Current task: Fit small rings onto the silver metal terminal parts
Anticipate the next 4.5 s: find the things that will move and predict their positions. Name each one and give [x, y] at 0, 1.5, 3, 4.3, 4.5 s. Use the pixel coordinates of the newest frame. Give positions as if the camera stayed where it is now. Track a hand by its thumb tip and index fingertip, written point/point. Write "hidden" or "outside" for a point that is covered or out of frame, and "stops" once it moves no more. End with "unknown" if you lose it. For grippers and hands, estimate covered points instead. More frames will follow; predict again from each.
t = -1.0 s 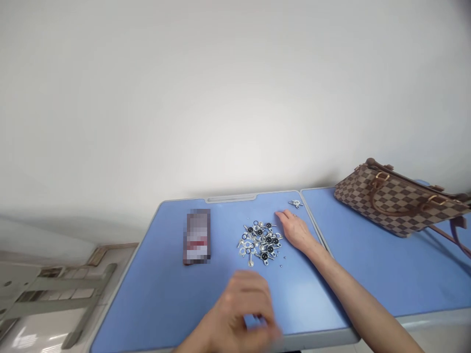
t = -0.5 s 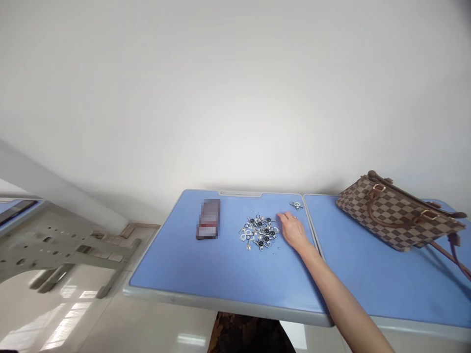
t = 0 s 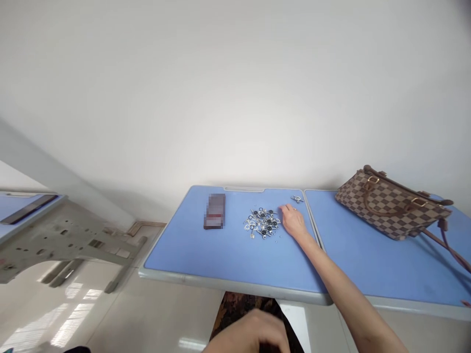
right hand: [286, 213]/[280, 209] [288, 212]/[282, 210] [271, 232]/[268, 229] [269, 230]/[267, 232] [265, 231]/[262, 232]

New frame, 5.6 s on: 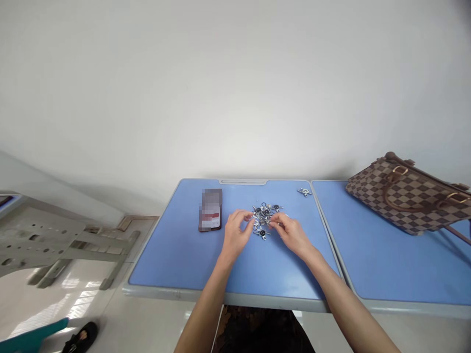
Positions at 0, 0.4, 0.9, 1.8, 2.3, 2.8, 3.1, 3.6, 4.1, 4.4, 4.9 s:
left hand: [253, 220]/[255, 218] [249, 225]/[253, 226] [250, 225]/[253, 227] [262, 236]/[264, 231] [244, 218]/[249, 215] [255, 226]/[255, 227] [254, 224]/[255, 227] [266, 224]/[266, 227] [267, 229]/[266, 233] stops
right hand: [271, 222]/[268, 222] [268, 229]/[264, 233] [267, 232]/[264, 235] [269, 237]/[271, 238] [282, 219]/[282, 223] [281, 218]/[281, 222] [282, 218]/[281, 222] [272, 228]/[270, 231] [273, 229]/[274, 235] [272, 231]/[270, 231] [268, 231]/[266, 228]

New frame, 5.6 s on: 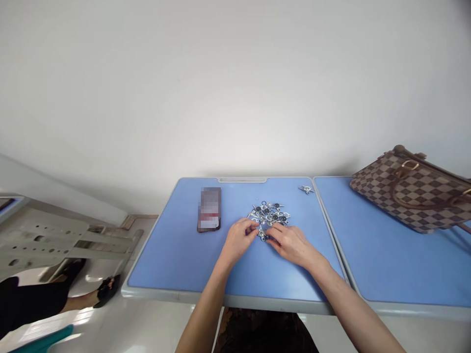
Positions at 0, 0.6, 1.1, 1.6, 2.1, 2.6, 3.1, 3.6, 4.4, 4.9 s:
left hand: [256, 230]/[260, 228] [255, 232]/[262, 233] [263, 238]/[266, 232] [261, 236]/[265, 232] [260, 235]/[264, 232] [260, 234]/[264, 232] [260, 234]/[264, 232] [257, 231]/[263, 231] [257, 231]/[264, 229] [259, 236]/[265, 230]

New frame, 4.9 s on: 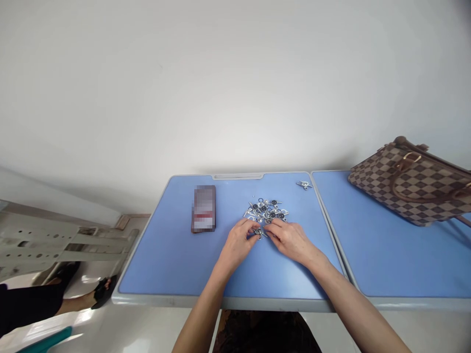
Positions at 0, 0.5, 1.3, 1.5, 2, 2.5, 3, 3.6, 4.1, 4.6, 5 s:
right hand: [269, 231]/[265, 230] [268, 232]/[264, 233] [266, 236]/[264, 240] [265, 235]/[265, 238] [265, 232]/[268, 235] [266, 229]/[269, 236] [268, 233]/[268, 232] [264, 242]/[262, 240] [264, 240]/[263, 237] [264, 239]/[262, 234] [264, 238]/[261, 233]

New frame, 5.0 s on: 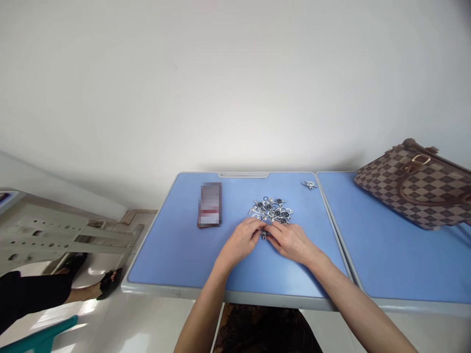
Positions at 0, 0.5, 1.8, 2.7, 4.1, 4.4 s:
right hand: [269, 235]/[266, 230] [273, 235]/[273, 235] [277, 232]/[271, 234] [276, 232]/[269, 232] [271, 230]/[272, 236] [275, 221]/[277, 228]

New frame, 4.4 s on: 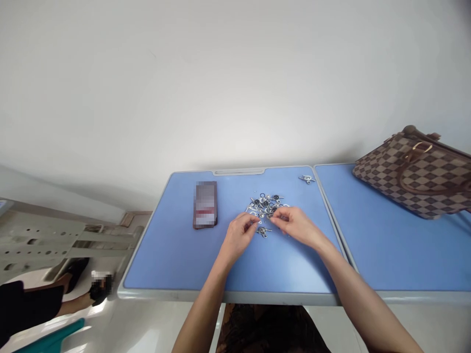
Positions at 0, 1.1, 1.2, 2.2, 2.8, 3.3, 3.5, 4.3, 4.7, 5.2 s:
small silver ring: hidden hidden hidden hidden [274, 242] [267, 243] [265, 245] [269, 236] hidden hidden
left hand: [255, 225]/[260, 223] [245, 223]/[247, 219] [244, 223]/[247, 221] [244, 217]/[249, 218] [244, 218]/[249, 217] [256, 226]/[258, 229] [254, 235]/[256, 237] [255, 234]/[261, 233] [255, 231]/[265, 226] [259, 234]/[267, 226]
right hand: [272, 219]/[274, 226] [288, 203]/[296, 216] [287, 203]/[296, 216] [278, 234]/[277, 238] [278, 246]/[282, 239] [267, 246]/[269, 239] [267, 248]/[267, 245] [279, 238]/[271, 240] [278, 235]/[271, 236] [274, 228]/[269, 232]

